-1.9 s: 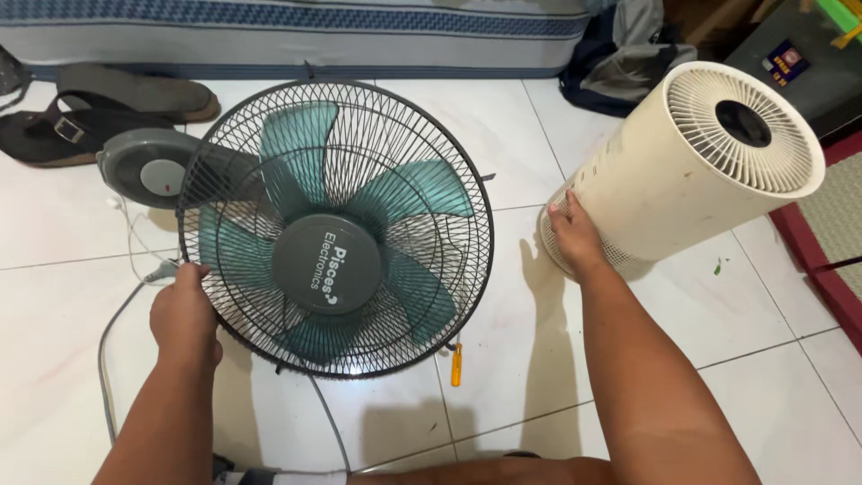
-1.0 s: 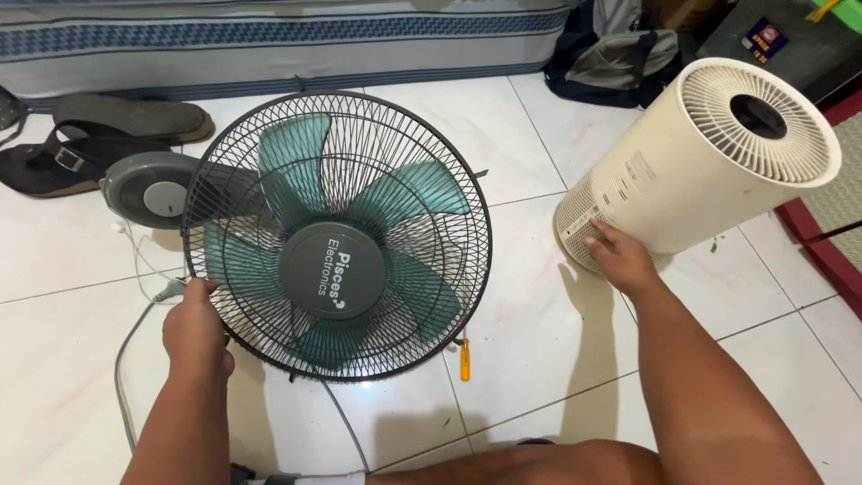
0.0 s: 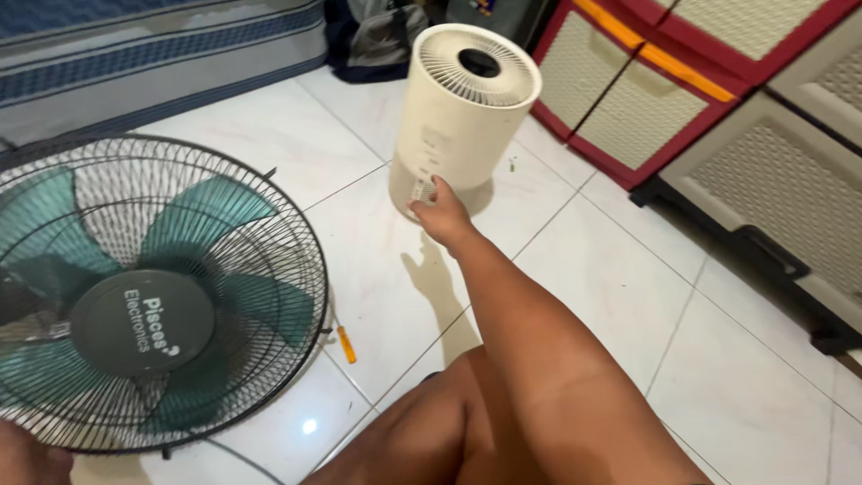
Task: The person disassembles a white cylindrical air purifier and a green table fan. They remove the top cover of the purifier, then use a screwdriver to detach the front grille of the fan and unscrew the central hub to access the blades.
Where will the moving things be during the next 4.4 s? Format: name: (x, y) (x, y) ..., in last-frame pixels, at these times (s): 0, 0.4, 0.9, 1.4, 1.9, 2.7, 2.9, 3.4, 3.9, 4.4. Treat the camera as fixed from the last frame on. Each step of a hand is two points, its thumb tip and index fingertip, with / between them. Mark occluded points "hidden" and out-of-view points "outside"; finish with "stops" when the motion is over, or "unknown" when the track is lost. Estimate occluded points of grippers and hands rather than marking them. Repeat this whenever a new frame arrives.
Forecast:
black wire front fan grille: (146, 313) (162, 304) (163, 307) (167, 305) (161, 304) (192, 278) (207, 264) (326, 237) (449, 236) (479, 261)
left hand: outside/(12, 386) outside/(20, 389) outside/(19, 405) (1, 388)/(26, 412) outside/(15, 423) (31, 370)/(22, 395) (16, 359)/(11, 379) (164, 316)/(126, 322) (312, 285)/(282, 265) (348, 243)/(352, 247)
right hand: (409, 201)/(434, 174) (327, 208)/(353, 168) (238, 213)/(281, 180) (225, 216)/(266, 209) (218, 217)/(285, 185) (253, 195)/(319, 155) (291, 183)/(347, 151) (469, 157)/(465, 153) (610, 191)/(566, 196) (619, 231)/(570, 242)

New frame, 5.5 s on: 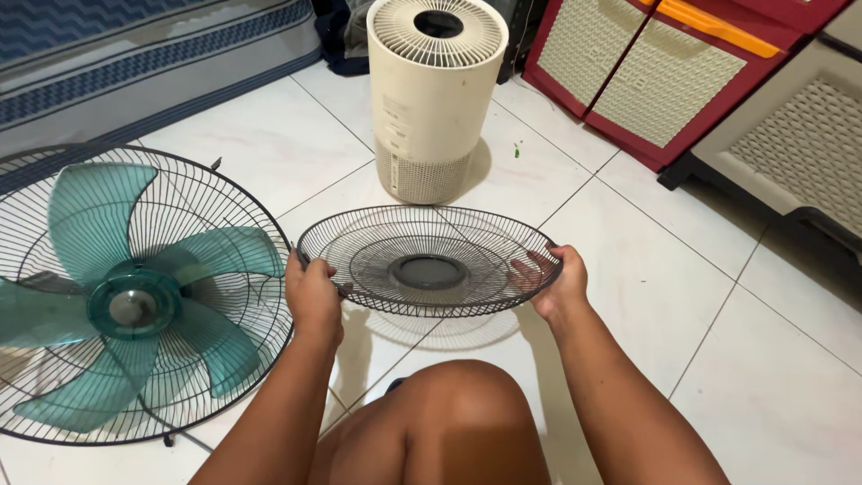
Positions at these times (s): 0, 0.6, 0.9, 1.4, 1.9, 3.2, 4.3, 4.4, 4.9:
green fan blade assembly: (135, 302) (135, 302) (135, 302) (135, 302) (135, 302) (143, 295) (189, 285) stops
left hand: (323, 264)/(317, 242) (345, 289)/(317, 263) (353, 315)/(319, 284) (360, 308)/(320, 287) (358, 251)/(326, 247) (65, 323)/(100, 308) (151, 338)/(138, 337) stops
right hand: (556, 250)/(543, 246) (552, 267)/(545, 249) (546, 284)/(547, 264) (533, 276)/(553, 271) (488, 241)/(527, 210) (171, 297)/(193, 225) (154, 322)/(164, 292) (150, 322)/(161, 292) (147, 319)/(180, 292)

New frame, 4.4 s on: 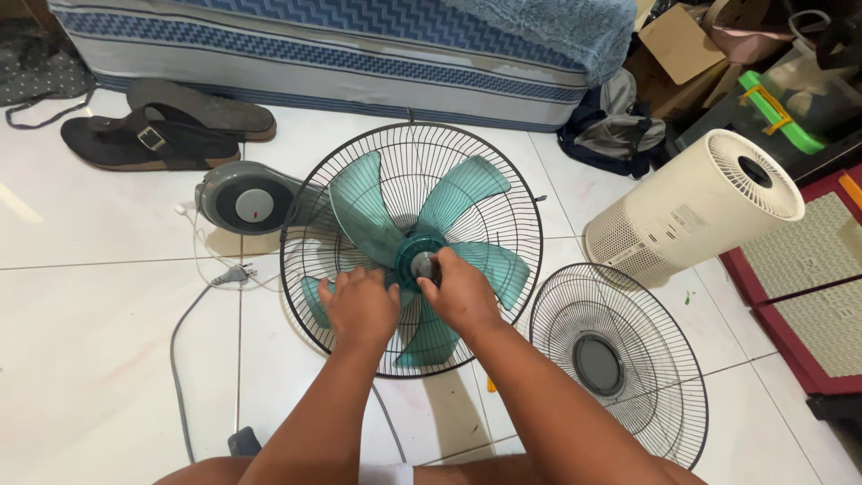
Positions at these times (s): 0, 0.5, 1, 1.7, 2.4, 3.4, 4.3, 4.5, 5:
right hand: (421, 281)/(435, 262) (415, 276)/(442, 269) (412, 273)/(443, 273) (411, 266)/(439, 277) (411, 264)/(438, 274) (425, 247)/(436, 279) (414, 272)/(441, 271) (413, 269)/(440, 273) (411, 264)/(440, 274)

